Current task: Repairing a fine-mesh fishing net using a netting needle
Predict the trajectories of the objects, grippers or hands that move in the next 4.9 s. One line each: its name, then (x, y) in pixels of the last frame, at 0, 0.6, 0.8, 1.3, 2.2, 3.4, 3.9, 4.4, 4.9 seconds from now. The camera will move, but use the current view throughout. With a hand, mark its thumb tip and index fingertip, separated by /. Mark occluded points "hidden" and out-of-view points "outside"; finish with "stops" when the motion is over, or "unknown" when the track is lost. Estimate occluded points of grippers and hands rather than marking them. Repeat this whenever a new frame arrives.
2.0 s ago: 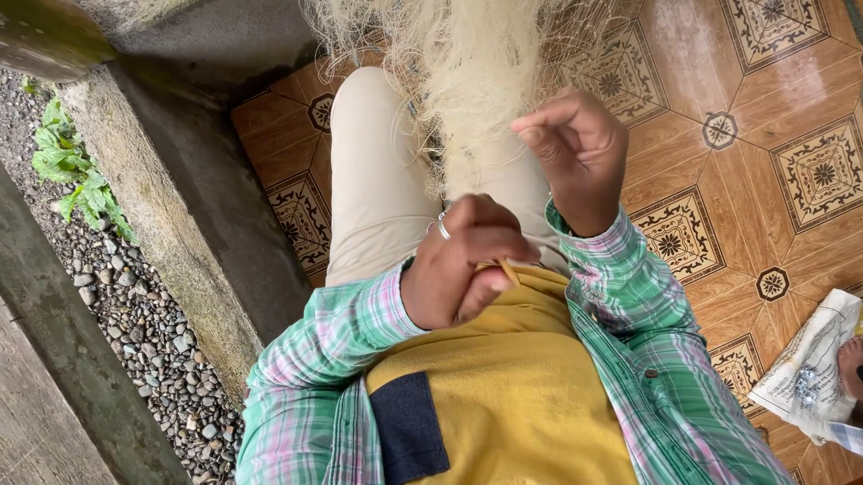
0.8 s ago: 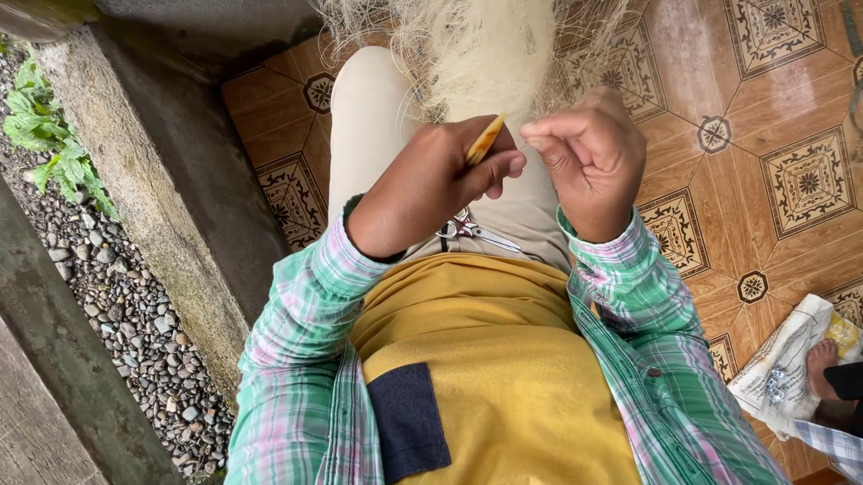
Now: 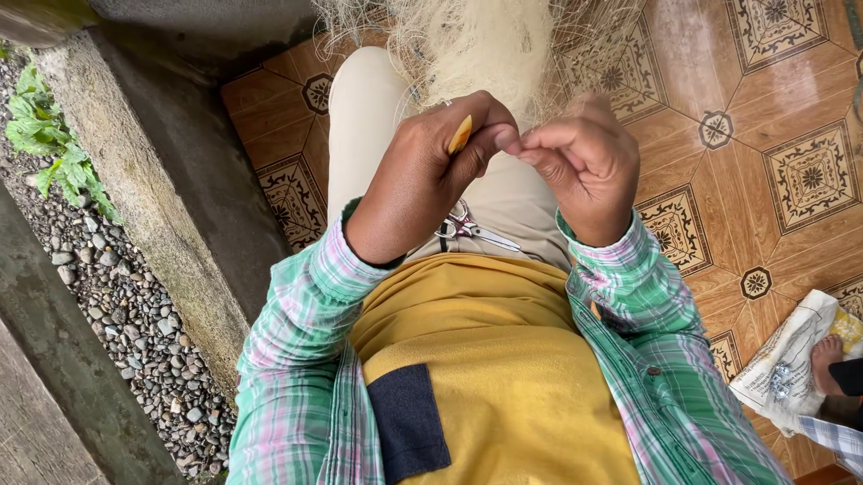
yellow-orange netting needle: (458, 139) (463, 142) (458, 174) (459, 222) (479, 197) (475, 192) (397, 140) (379, 129) (364, 122)
cream fine-mesh fishing net: (488, 54) (491, 55) (492, 54) (492, 54) (491, 51) (499, 54) (495, 54) (505, 49) (495, 49)
left hand: (508, 131)/(509, 148) (513, 127)/(515, 144) (515, 145)/(514, 160) (505, 182)/(504, 189) (520, 173)/(519, 178) (527, 180)/(535, 177) (349, 99)/(363, 97) (321, 96)/(343, 107) (305, 88)/(339, 96)
right hand: (519, 143)/(529, 145) (523, 147)/(533, 145) (527, 150)/(538, 145) (526, 144)/(533, 140) (522, 149)/(518, 142) (529, 165)/(531, 154) (584, 154)/(575, 155) (580, 146)/(573, 151) (586, 129)/(579, 130)

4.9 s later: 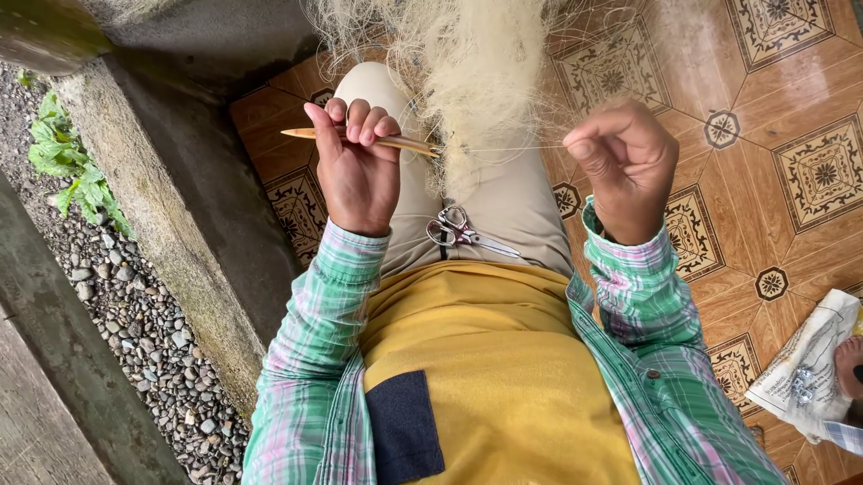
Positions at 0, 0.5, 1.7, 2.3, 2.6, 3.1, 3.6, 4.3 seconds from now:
yellow-orange netting needle: (361, 137) (355, 128) (456, 159) (499, 176) (499, 178) (599, 292) (516, 248) (439, 185)
cream fine-mesh fishing net: (483, 65) (480, 65) (501, 66) (500, 67) (488, 64) (480, 73) stops
left hand: (304, 107)/(337, 113) (296, 107)/(325, 106) (498, 158)/(500, 147) (538, 192)/(546, 184) (538, 178)/(549, 175) (620, 353)/(619, 370) (497, 251)/(507, 228) (467, 190)/(490, 171)
right hand: (574, 137)/(568, 139) (561, 146)/(559, 146) (542, 165)/(547, 157) (526, 187)/(529, 178) (518, 175)/(534, 179) (539, 162)/(534, 164) (548, 163)/(542, 164) (551, 167)/(543, 169)

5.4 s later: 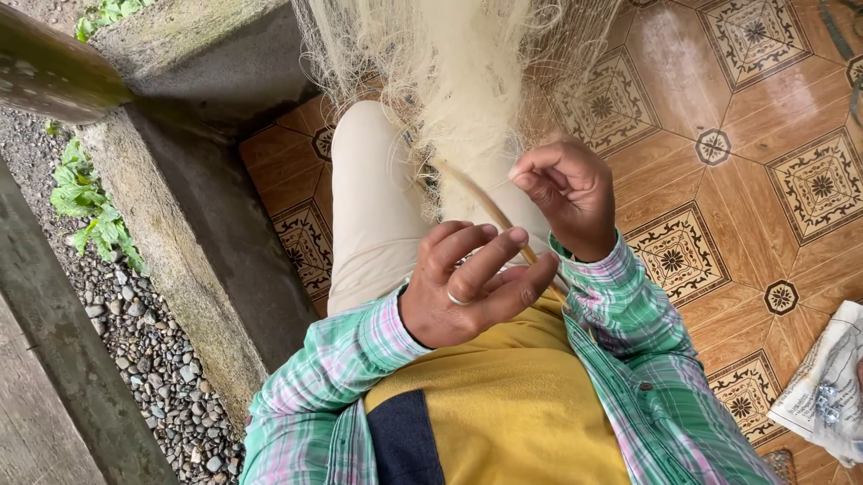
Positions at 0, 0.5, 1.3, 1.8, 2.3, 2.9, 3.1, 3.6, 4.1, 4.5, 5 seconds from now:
yellow-orange netting needle: (502, 220) (430, 315) (454, 264) (435, 273) (410, 129) (410, 192) (423, 195) (434, 200) (414, 192) (481, 251) (524, 256)
cream fine-mesh fishing net: (468, 84) (471, 90) (468, 109) (468, 108) (476, 98) (472, 105) (468, 103) stops
left hand: (536, 267)/(556, 265) (430, 318)/(456, 314) (497, 254)/(461, 264) (473, 257)/(431, 280) (471, 118)/(430, 162) (450, 182)/(424, 214) (461, 188)/(436, 219) (469, 190)/(438, 217) (454, 179)/(421, 210) (516, 235)/(490, 249) (574, 260)/(548, 261)
right hand: (513, 172)/(513, 170) (513, 151)/(513, 147) (514, 163)/(513, 159) (510, 167)/(511, 164) (503, 163)/(506, 163) (517, 159)/(520, 158) (521, 160)/(526, 160) (536, 156)/(536, 155) (584, 128)/(605, 129) (571, 119)/(569, 139) (545, 139)/(553, 119)

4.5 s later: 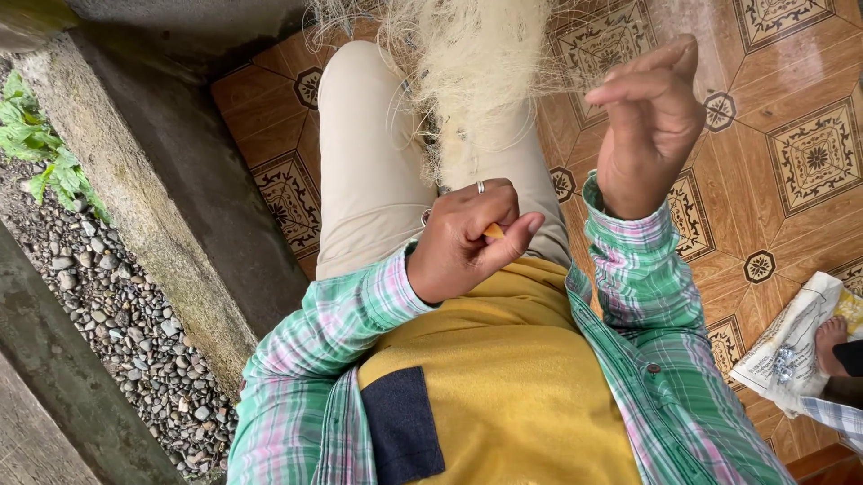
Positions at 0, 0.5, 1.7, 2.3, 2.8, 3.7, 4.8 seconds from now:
yellow-orange netting needle: (492, 232) (539, 238) (518, 245) (485, 197) (455, 150) (434, 151) (407, 126)
left hand: (534, 216)/(502, 230) (596, 247)/(565, 245) (561, 228)/(520, 236) (529, 181)/(498, 187) (504, 134)/(471, 148) (507, 158)/(491, 165) (469, 129)/(456, 136)
right hand: (605, 80)/(601, 105) (575, 103)/(585, 79) (582, 126)/(588, 125) (590, 140)/(588, 135) (590, 107)/(583, 110) (587, 139)/(584, 136) (556, 135)/(565, 134)

